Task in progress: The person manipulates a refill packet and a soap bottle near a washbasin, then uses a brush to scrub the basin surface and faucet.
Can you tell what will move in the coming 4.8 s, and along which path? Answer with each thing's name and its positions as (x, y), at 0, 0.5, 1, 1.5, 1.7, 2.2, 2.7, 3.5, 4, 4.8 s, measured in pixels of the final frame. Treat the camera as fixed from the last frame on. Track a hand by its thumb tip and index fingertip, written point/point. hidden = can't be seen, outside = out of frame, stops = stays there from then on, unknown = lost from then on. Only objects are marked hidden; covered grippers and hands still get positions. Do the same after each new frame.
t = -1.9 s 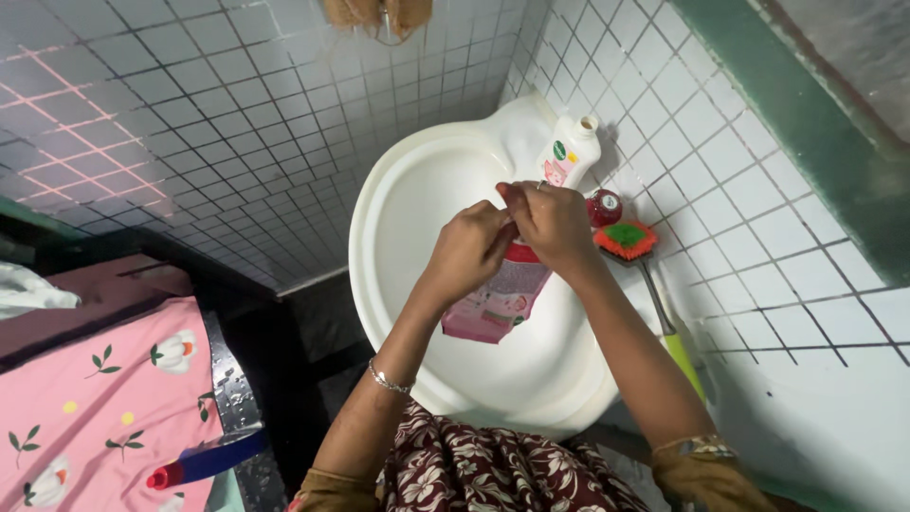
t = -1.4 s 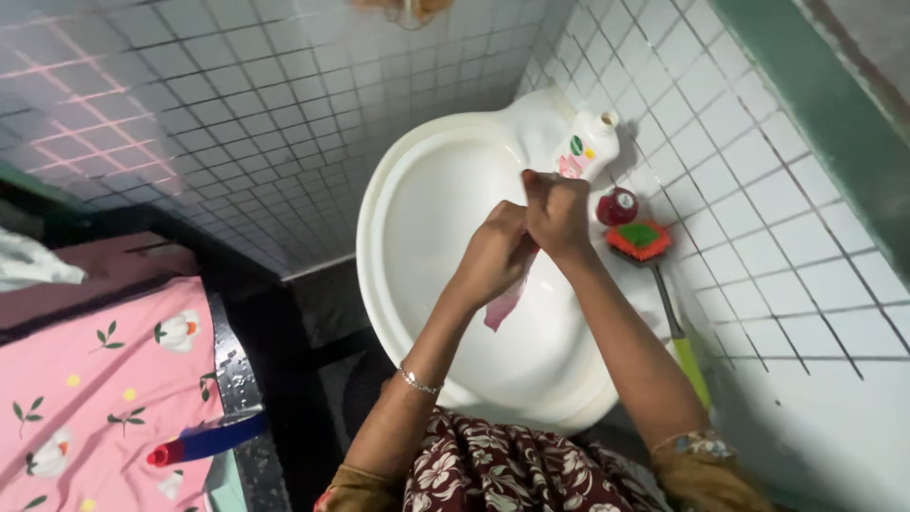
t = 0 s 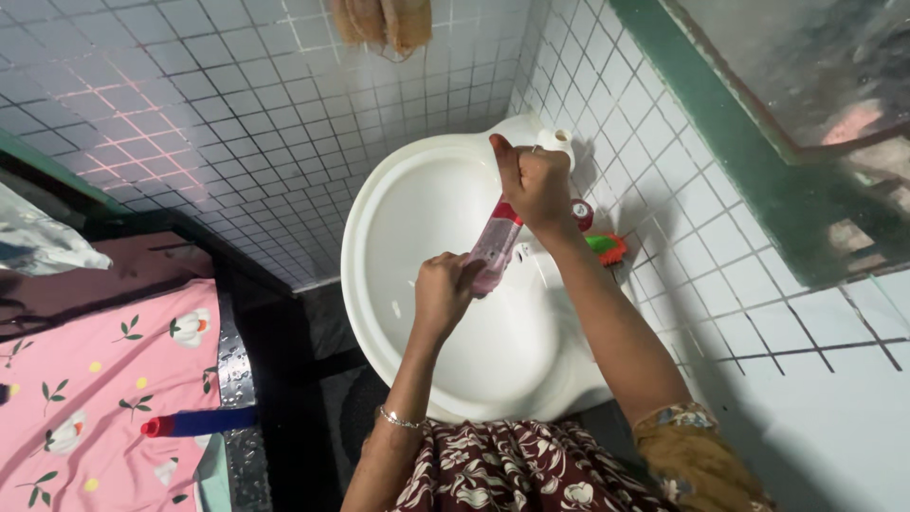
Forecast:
pink soap refill pouch: (495, 247) (533, 203) (476, 275) (486, 277) (493, 274) (512, 194) (538, 176) (623, 79) (652, 71) (647, 82)
left hand: (479, 264)/(476, 264) (453, 258)/(451, 255) (445, 248)/(453, 253) (474, 268)/(476, 283) (482, 273)/(478, 289) (479, 233)/(487, 235) (496, 227)/(501, 231) (562, 116)/(557, 118) (584, 91)/(571, 87) (579, 117)/(575, 103)
right hand: (494, 142)/(517, 184) (441, 234)/(462, 226) (417, 232)/(445, 234) (425, 233)/(462, 241) (424, 229)/(460, 232) (577, 210)/(526, 201) (535, 200)/(554, 173) (576, 123)/(587, 110) (595, 102)/(611, 93) (595, 110)/(613, 97)

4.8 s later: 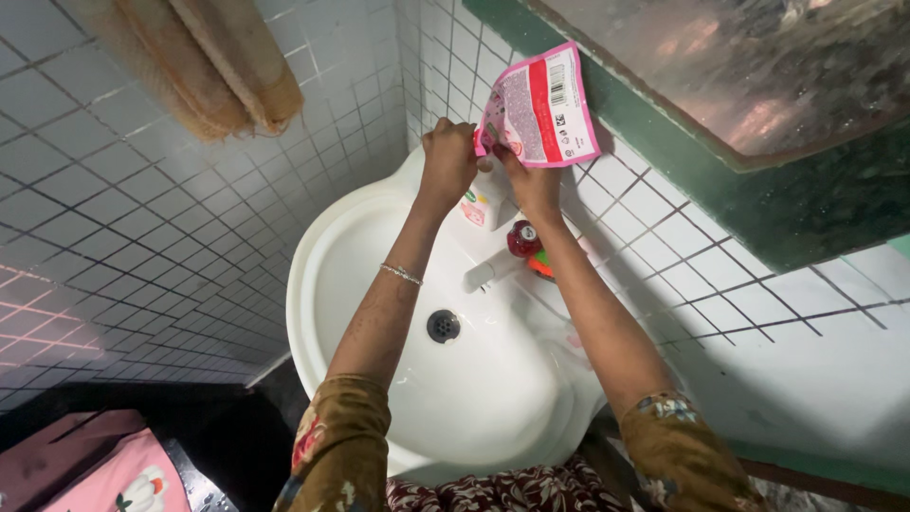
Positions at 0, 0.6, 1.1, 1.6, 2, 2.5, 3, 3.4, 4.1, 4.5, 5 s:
pink soap refill pouch: (539, 111) (539, 105) (534, 104) (392, 154) (395, 183) (437, 262) (397, 283) (419, 328) (414, 305) (440, 306) (387, 361)
white Dettol soap bottle: (481, 198) (481, 198) (481, 198) (481, 183) (478, 177) (470, 212) stops
left hand: (486, 158)/(477, 146) (478, 157)/(482, 144) (477, 140)/(469, 133) (407, 214)/(404, 212) (409, 238)/(407, 235) (416, 314)/(417, 309) (376, 318)/(356, 276) (425, 274)/(421, 261) (399, 246)/(400, 246) (409, 244)/(407, 248) (316, 314)/(333, 314)
right hand: (499, 150)/(511, 132) (501, 156)/(504, 139) (503, 162)/(502, 147) (493, 160)/(486, 162) (504, 165)/(485, 161) (447, 214)/(449, 185) (429, 253)/(441, 249) (438, 284)/(441, 273) (451, 293)/(463, 285) (468, 263)/(465, 260) (418, 340)/(417, 339)

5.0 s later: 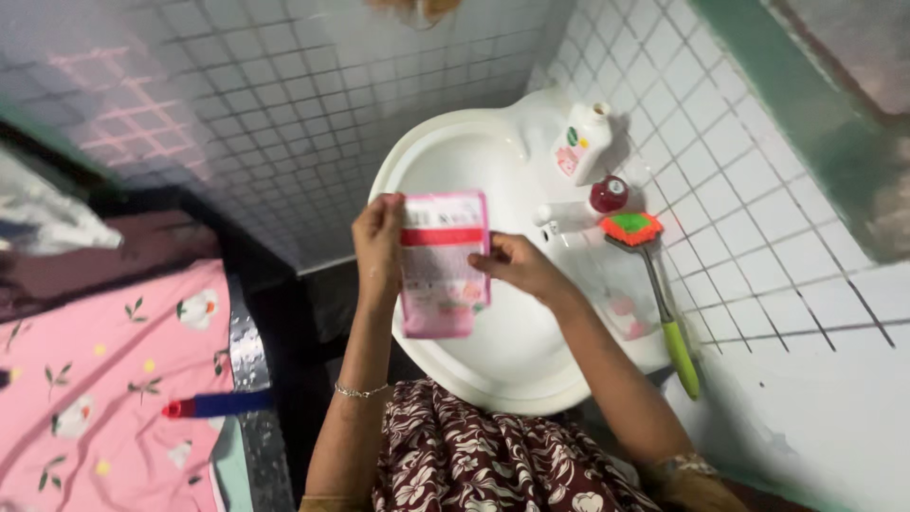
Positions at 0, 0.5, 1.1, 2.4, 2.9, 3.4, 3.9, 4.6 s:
pink soap refill pouch: (442, 262) (511, 244) (512, 215) (488, 226) (490, 227) (498, 218) (492, 224) (510, 235)
left hand: (399, 194)/(411, 201) (553, 162)/(547, 160) (534, 133)/(523, 133) (535, 139)/(501, 164) (537, 127)/(510, 157) (547, 125)/(518, 152) (578, 143)/(568, 131) (531, 202)/(519, 193)
right hand: (475, 254)/(473, 256) (549, 185)/(540, 183) (543, 212)/(556, 222) (488, 250)/(487, 243) (490, 208)/(492, 191) (502, 228)/(498, 213) (556, 198)/(550, 186) (511, 133)/(535, 178)

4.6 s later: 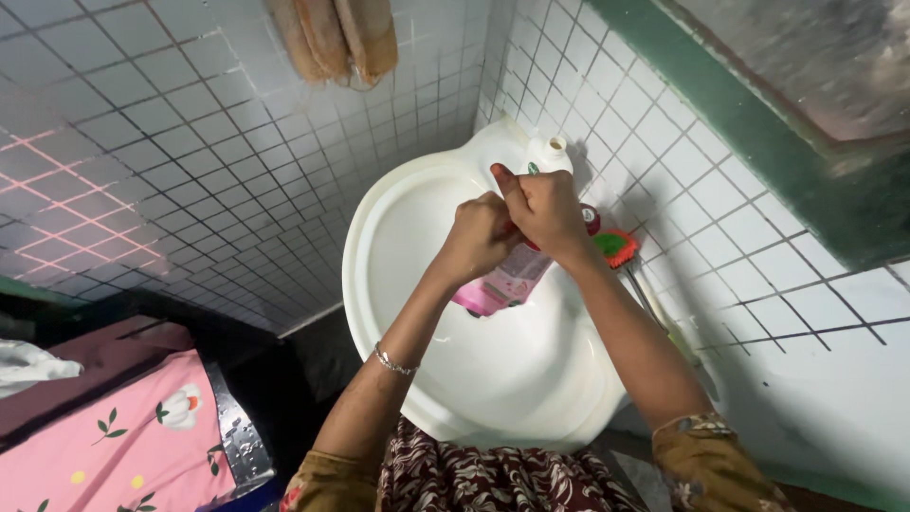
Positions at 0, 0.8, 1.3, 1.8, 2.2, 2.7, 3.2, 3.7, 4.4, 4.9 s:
pink soap refill pouch: (510, 270) (524, 254) (533, 222) (595, 131) (647, 59) (644, 55) (640, 66) (641, 74) (643, 77) (637, 95)
left hand: (525, 235)/(510, 228) (505, 284)/(484, 280) (486, 240)/(499, 246) (523, 173)/(532, 175) (571, 116)/(565, 123) (575, 104)/(576, 102) (569, 117)/(567, 120) (570, 133)/(567, 123) (567, 144)/(569, 120) (558, 136)/(567, 122)
right hand: (496, 174)/(525, 212) (533, 140)/(557, 186) (598, 96)/(593, 150) (573, 169)/(581, 140) (583, 116)/(605, 83) (584, 116)/(599, 95) (581, 121)/(598, 107) (580, 132)/(599, 111) (579, 135)/(588, 115) (579, 143)/(594, 121)

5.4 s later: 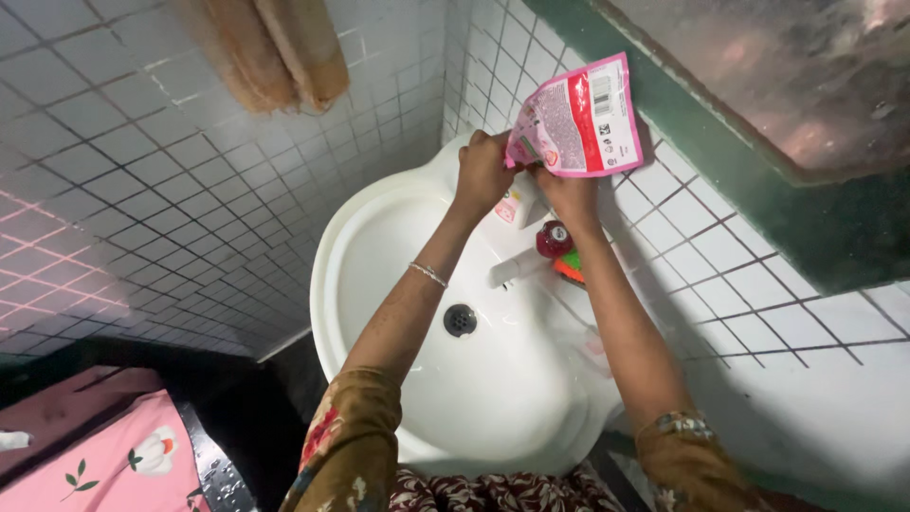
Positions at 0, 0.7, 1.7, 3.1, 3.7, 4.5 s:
pink soap refill pouch: (576, 122) (233, 337) (179, 493) stops
pink pump dispenser top: (597, 350) (597, 350) hidden (588, 250) (640, 124) (535, 157)
left hand: (521, 167)/(523, 143) (252, 397)/(262, 383) (417, 375)/(409, 349) (495, 274)/(490, 276) (497, 215)/(496, 214) (550, 203)/(511, 153)
right hand: (533, 166)/(545, 144) (445, 330)/(435, 313) (518, 320)/(513, 294) (730, 322)/(762, 279) (596, 125)/(620, 110) (519, 161)/(531, 159)

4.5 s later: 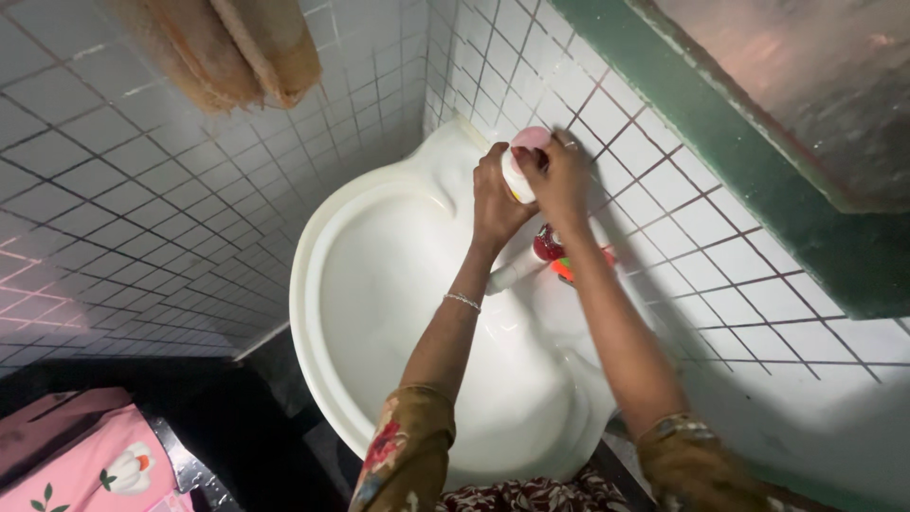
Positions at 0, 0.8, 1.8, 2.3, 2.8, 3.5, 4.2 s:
white Dettol soap bottle: (518, 176) (466, 248) (493, 278) (483, 357) (478, 330) (480, 332) (461, 322)
pink pump dispenser top: (530, 142) (469, 210) (507, 237) (502, 298) (501, 261) (490, 286) (441, 267)
left hand: (546, 195)/(505, 142) (475, 258)/(415, 201) (504, 316)/(440, 225) (498, 382)/(466, 258) (448, 356)/(426, 271) (481, 360)/(462, 307) (463, 323)/(449, 306)
right hand: (513, 152)/(526, 149) (451, 257)/(456, 204) (468, 252)/(484, 248) (481, 330)/(477, 298) (472, 274)/(478, 264) (470, 296)/(477, 285) (519, 238)/(567, 225)

